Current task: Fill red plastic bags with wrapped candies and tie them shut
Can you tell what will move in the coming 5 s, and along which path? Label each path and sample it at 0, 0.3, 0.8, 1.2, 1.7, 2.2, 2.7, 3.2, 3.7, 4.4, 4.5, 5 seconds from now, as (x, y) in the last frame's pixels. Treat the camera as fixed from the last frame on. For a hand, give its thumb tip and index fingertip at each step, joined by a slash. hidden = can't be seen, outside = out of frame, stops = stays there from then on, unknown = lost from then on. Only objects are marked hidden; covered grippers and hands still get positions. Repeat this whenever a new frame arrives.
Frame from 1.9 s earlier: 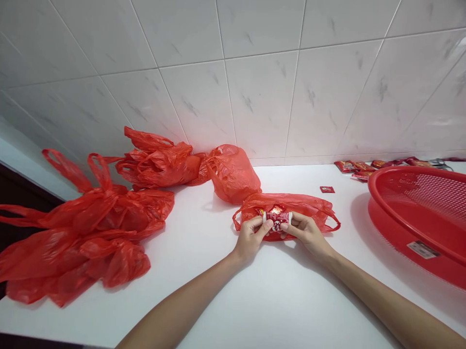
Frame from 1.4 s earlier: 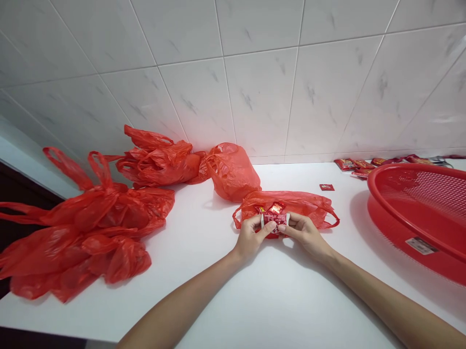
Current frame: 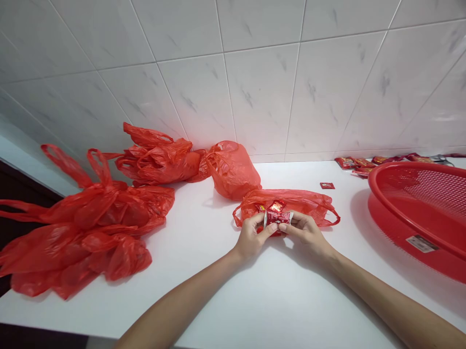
left hand: (279, 223)/(281, 222) (269, 221)/(278, 217) (271, 216)/(274, 213) (275, 218)/(274, 215) (280, 220)/(277, 228) (275, 216)/(274, 221) (274, 215)/(281, 225) (273, 214)/(273, 227) (273, 214)/(270, 231) (277, 218)/(275, 234) (279, 220)/(281, 234) (281, 221)/(281, 234)
right hand: (279, 226)/(276, 223) (284, 220)/(277, 211) (279, 226)/(278, 213) (278, 224)/(276, 219) (278, 225)/(277, 220) (280, 221)/(275, 219) (282, 220)/(275, 224) (280, 225)/(281, 238) (282, 222)/(285, 237) (285, 225)/(293, 239) (283, 227)/(292, 240) (281, 230)/(287, 247)

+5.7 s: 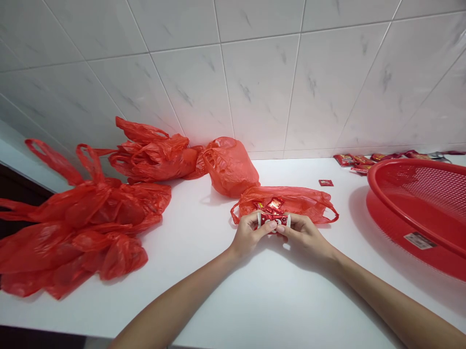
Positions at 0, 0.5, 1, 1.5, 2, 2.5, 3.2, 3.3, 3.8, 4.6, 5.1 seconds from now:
red and white wrapped candy: (274, 220) (274, 222) (274, 223) (284, 208) (285, 205) (288, 205) (295, 200) stops
red and yellow wrapped candy: (259, 206) (259, 206) (259, 206) (259, 206) (259, 206) (258, 208) (268, 225) (269, 227) (273, 230) (269, 221) (266, 220)
left hand: (278, 221)/(277, 228) (278, 223)/(278, 222) (275, 219)/(276, 222) (264, 217)/(265, 205) (259, 225)/(256, 197) (259, 221)/(265, 217) (260, 210)/(265, 205) (263, 213)/(267, 207) (271, 227)/(281, 221) (271, 226)/(276, 213) (272, 222)/(276, 217)
right hand: (276, 228)/(276, 235) (276, 228)/(276, 234) (276, 229)/(275, 234) (293, 205)/(291, 196) (286, 215)/(279, 209) (280, 224)/(269, 220) (279, 220)/(273, 215) (279, 220)/(272, 217) (277, 225)/(273, 224) (275, 228)/(274, 229) (282, 221)/(277, 222)

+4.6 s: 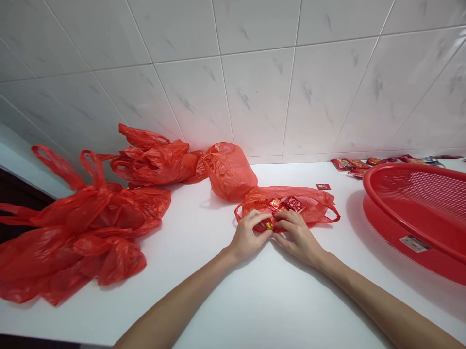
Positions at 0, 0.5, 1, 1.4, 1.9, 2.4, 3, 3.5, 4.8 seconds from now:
red plastic bag: (287, 207) (287, 206) (287, 207) (286, 209) (282, 207) (281, 206) (281, 206) (281, 206) (273, 223)
red and yellow wrapped candy: (267, 225) (265, 224) (265, 221) (264, 216) (263, 216) (262, 214) (263, 214) hidden hidden
left hand: (270, 230)/(274, 217) (271, 226)/(274, 221) (269, 222)/(272, 222) (258, 218)/(261, 208) (249, 217)/(249, 200) (247, 212)/(245, 191) (246, 211)/(243, 192) (244, 210)/(239, 192) (233, 151)/(235, 145)
right hand: (273, 231)/(273, 233) (280, 224)/(275, 226) (282, 222)/(277, 226) (294, 212)/(288, 210) (307, 208)/(313, 190) (313, 208)/(311, 187) (312, 208)/(311, 183) (313, 203)/(312, 181) (306, 142)/(310, 135)

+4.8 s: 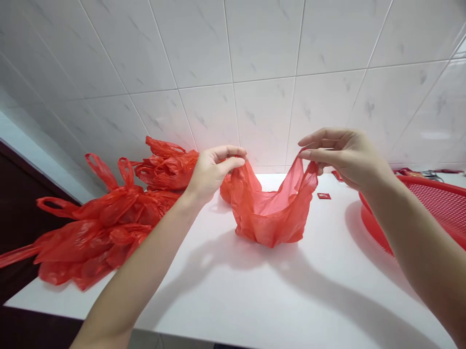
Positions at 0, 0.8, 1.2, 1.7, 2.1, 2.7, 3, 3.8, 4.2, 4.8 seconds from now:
red plastic bag: (272, 210) (273, 209) (276, 208) (284, 211) (280, 201) (275, 205) (275, 208) (278, 207) (281, 220) (280, 223)
left hand: (243, 161)/(244, 157) (275, 156)/(273, 152) (239, 161)/(230, 149) (257, 192)/(250, 166) (247, 179)/(243, 174) (237, 177)/(233, 179) (238, 175)/(237, 174) (238, 160)/(233, 166) (283, 172)/(283, 174) (279, 178)/(275, 180)
right hand: (300, 155)/(303, 150) (273, 191)/(271, 180) (303, 180)/(296, 184) (313, 185)/(302, 190) (311, 180)/(306, 183) (308, 175)/(304, 181) (304, 180)/(296, 182) (312, 157)/(302, 170) (283, 174)/(289, 195) (283, 195)/(287, 201)

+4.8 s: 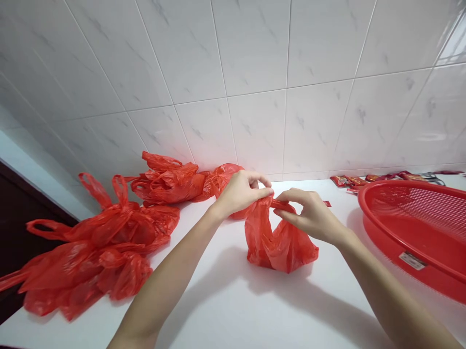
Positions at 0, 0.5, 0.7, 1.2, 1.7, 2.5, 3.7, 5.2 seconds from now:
red plastic bag: (277, 238) (275, 236) (273, 234) (274, 235) (265, 231) (287, 248) (269, 234) (266, 236)
left hand: (274, 191)/(271, 192) (279, 193)/(281, 206) (273, 188)/(275, 199) (254, 204)/(253, 199) (239, 202)/(236, 198) (286, 196)/(280, 191) (268, 189)/(264, 190) (276, 202)/(265, 179)
right hand: (280, 208)/(284, 215) (282, 204)/(276, 194) (282, 201)/(275, 199) (298, 212)/(301, 220) (305, 206)/(314, 215) (269, 225)/(262, 200) (263, 240)/(259, 235) (261, 220)/(266, 224)

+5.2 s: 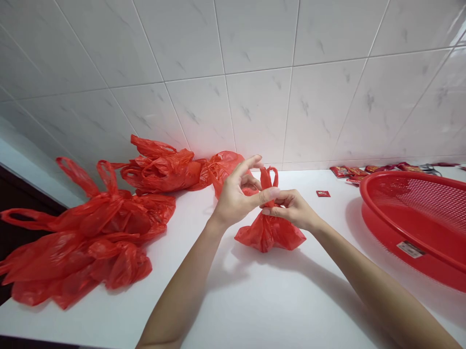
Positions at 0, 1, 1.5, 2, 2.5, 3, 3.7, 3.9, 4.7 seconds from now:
red plastic bag: (269, 227) (268, 225) (263, 220) (269, 231) (265, 227) (262, 228) (261, 238) (263, 241) (267, 236)
left hand: (280, 192)/(269, 167) (266, 186)/(262, 187) (262, 175)/(259, 181) (265, 180)/(261, 181) (255, 180)/(255, 183) (266, 175)/(255, 183) (265, 176)/(256, 187) (261, 189)/(257, 187) (272, 192)/(272, 181)
right hand: (263, 210)/(267, 214) (268, 194)/(262, 209) (267, 195)/(275, 212) (257, 227)/(258, 222) (253, 228)/(254, 225) (259, 203)/(254, 208) (261, 207)/(259, 208) (266, 197)/(261, 203) (260, 206)/(262, 199)

